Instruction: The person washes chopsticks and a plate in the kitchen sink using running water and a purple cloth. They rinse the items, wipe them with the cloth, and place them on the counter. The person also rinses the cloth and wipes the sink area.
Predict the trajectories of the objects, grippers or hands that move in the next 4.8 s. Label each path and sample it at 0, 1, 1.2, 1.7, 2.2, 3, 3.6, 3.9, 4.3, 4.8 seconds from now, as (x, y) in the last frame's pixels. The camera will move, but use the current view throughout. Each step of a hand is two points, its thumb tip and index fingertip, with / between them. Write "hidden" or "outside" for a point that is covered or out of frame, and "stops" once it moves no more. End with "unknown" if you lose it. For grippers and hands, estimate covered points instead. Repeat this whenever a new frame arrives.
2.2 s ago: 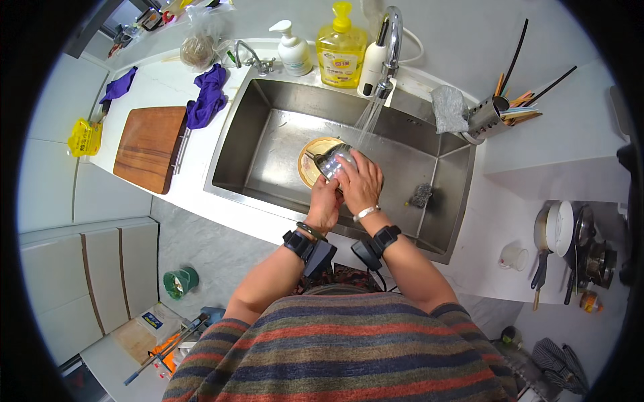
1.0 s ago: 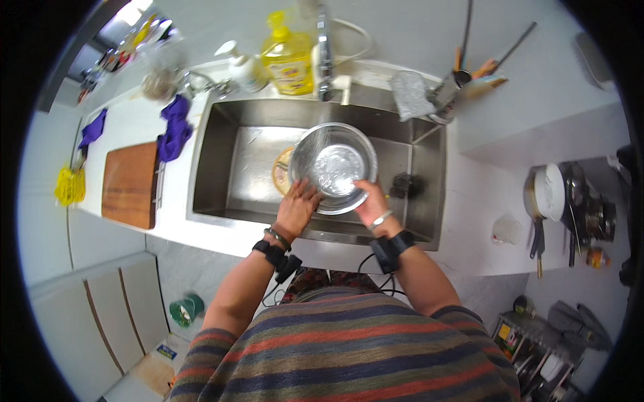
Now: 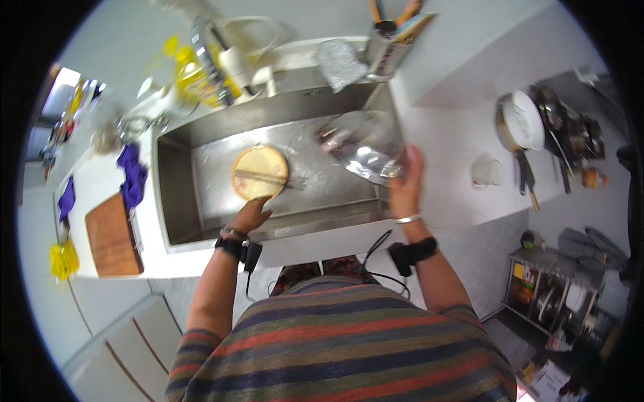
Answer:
stainless steel bowl: (362, 147) (448, 143) stops
pair of dark chopsticks: (268, 179) (278, 191) (264, 180) (271, 184) (284, 178) (292, 181) (297, 177) (298, 181) (298, 186) (269, 168)
left hand: (270, 213)/(270, 196) (264, 201)/(276, 191) (261, 198)/(274, 185) (254, 157)/(259, 155) (259, 154)/(266, 151) (246, 149)/(255, 144) (251, 152)/(264, 151) (257, 153)/(262, 146) (259, 147)/(258, 141) (273, 163)/(283, 161)
right hand: (394, 173)/(407, 150) (312, 197)/(309, 177) (294, 195)/(298, 191) (283, 198)/(285, 208) (301, 192)/(298, 201) (310, 191)/(309, 202) (323, 183)/(318, 196) (318, 187)/(314, 199) (309, 194)/(309, 203) (294, 168)/(293, 170)

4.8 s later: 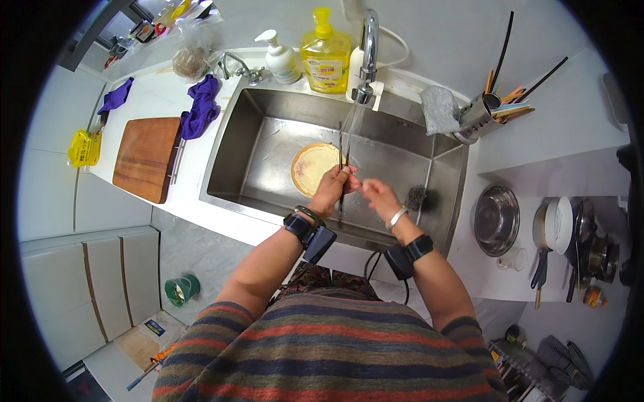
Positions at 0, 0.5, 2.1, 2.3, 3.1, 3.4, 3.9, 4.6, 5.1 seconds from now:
pair of dark chopsticks: (341, 171) (333, 164) (328, 163) (353, 159) (521, 119) (515, 107) (521, 103) stops
floral plate with yellow rim: (319, 171) (319, 171) (319, 171) (319, 171) (319, 171) (319, 171) (322, 174) (324, 168) (336, 173)
left hand: (348, 168)/(357, 171) (328, 168)/(332, 186) (308, 164)/(305, 178) (340, 162)/(337, 172) (303, 197)/(300, 184) (301, 194)/(295, 186) (301, 179)/(297, 181) (308, 175)/(308, 177) (320, 196)/(321, 194)
right hand: (364, 182)/(360, 183) (356, 132)/(352, 136) (351, 142)/(348, 145) (365, 147)/(360, 148) (562, 128)/(555, 125) (539, 100)/(540, 99) (469, 200)/(473, 188) (401, 209)/(400, 199) (352, 187)/(355, 176)

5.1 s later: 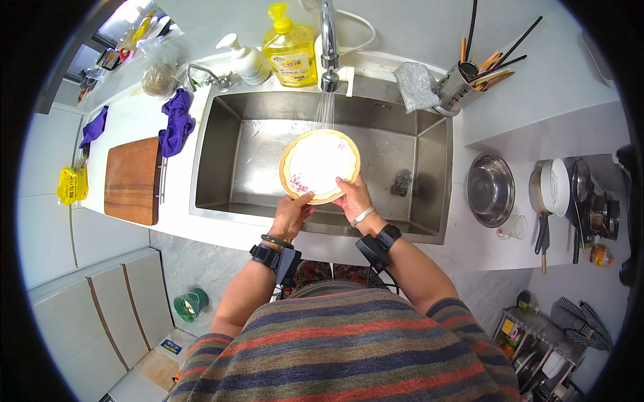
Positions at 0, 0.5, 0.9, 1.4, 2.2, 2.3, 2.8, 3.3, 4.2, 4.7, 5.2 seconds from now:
floral plate with yellow rim: (320, 166) (330, 167) (330, 168) (335, 156) (332, 165) (331, 164) (334, 161) (316, 161) (266, 156) (264, 110) (274, 73)
left hand: (307, 191)/(308, 189) (307, 174)/(313, 174) (303, 169)/(313, 169) (299, 168)/(309, 166) (313, 171)/(317, 170) (314, 172)/(319, 171) (312, 168)/(317, 170) (303, 178)/(302, 174) (256, 176)/(247, 160) (248, 130)/(248, 122) (253, 85)/(258, 75)
right hand: (337, 178)/(339, 165) (341, 187)/(337, 178) (341, 188)/(338, 177) (340, 186)/(339, 171) (337, 192)/(336, 178) (339, 191)/(336, 177) (342, 187)/(340, 176) (362, 155)/(362, 149) (364, 85)/(372, 75) (340, 6)/outside (307, 9)/(318, 3)

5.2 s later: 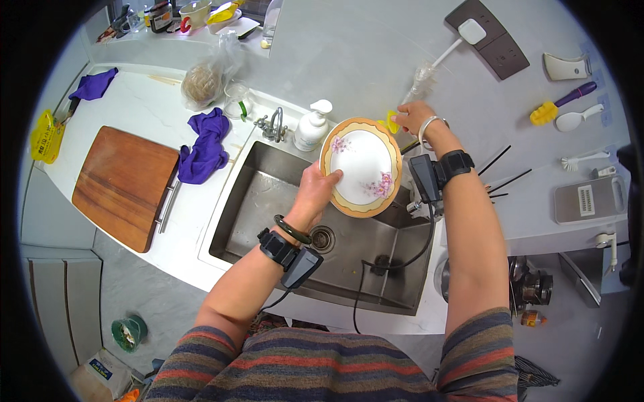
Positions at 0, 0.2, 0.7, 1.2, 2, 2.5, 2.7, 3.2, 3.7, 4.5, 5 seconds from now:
floral plate with yellow rim: (360, 168) (364, 167) (367, 172) (331, 193) (338, 247) (361, 249) (369, 251) (381, 255) (378, 265) stops
left hand: (344, 172)/(343, 161) (346, 172)/(347, 160) (348, 177)/(350, 166) (308, 173)/(311, 175) (335, 273)/(356, 258) (353, 287)/(373, 281) (347, 274)/(367, 267) (364, 286)/(384, 281) (374, 302)/(388, 282) (366, 265)/(378, 240) (361, 270)/(370, 242)
right hand: (394, 117)/(398, 112) (389, 120)/(394, 122) (390, 123)/(396, 120) (396, 156)/(395, 147) (364, 248)/(349, 240) (389, 256)/(373, 245) (397, 258)/(384, 246) (407, 263)/(392, 250) (405, 273)/(390, 259) stops

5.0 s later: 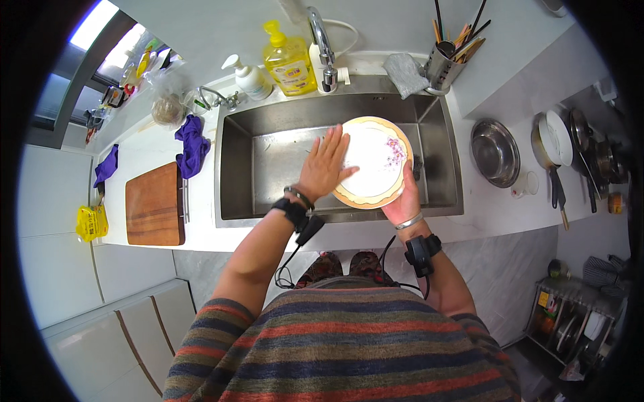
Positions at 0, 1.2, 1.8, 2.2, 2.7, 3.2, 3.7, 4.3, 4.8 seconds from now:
floral plate with yellow rim: (368, 162) (353, 155) (349, 151) (352, 151) (354, 144) (350, 156) (327, 159) (333, 153) (337, 155)
left hand: (360, 176)/(352, 142) (323, 152)/(332, 151) (326, 150)/(335, 150) (329, 148)/(335, 148) (330, 156)/(332, 153) (331, 160)/(335, 157) (309, 170)/(312, 167) (316, 165)/(320, 163) (321, 167)/(323, 165)
right hand: (410, 162)/(385, 152) (369, 170)/(368, 158) (360, 175)/(360, 161) (362, 176)/(361, 162) (364, 170)/(364, 161) (363, 175)/(362, 161) (364, 108)/(350, 83) (373, 110)/(352, 95) (375, 110)/(353, 95)

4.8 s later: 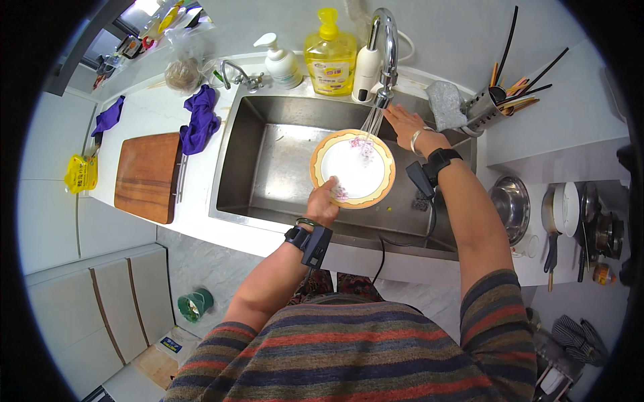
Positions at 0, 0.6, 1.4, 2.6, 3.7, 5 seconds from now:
floral plate with yellow rim: (352, 169) (370, 172) (372, 177) (365, 166) (361, 180) (364, 175)
left hand: (334, 178)/(335, 175) (348, 178)/(353, 178) (349, 185)/(343, 173) (337, 173)/(338, 168) (366, 205)/(369, 178) (345, 174)/(346, 173)
right hand: (405, 133)/(386, 111) (384, 196)/(386, 183) (379, 203)/(381, 188) (373, 197)/(372, 182) (386, 190)/(376, 185) (369, 201)/(370, 186)

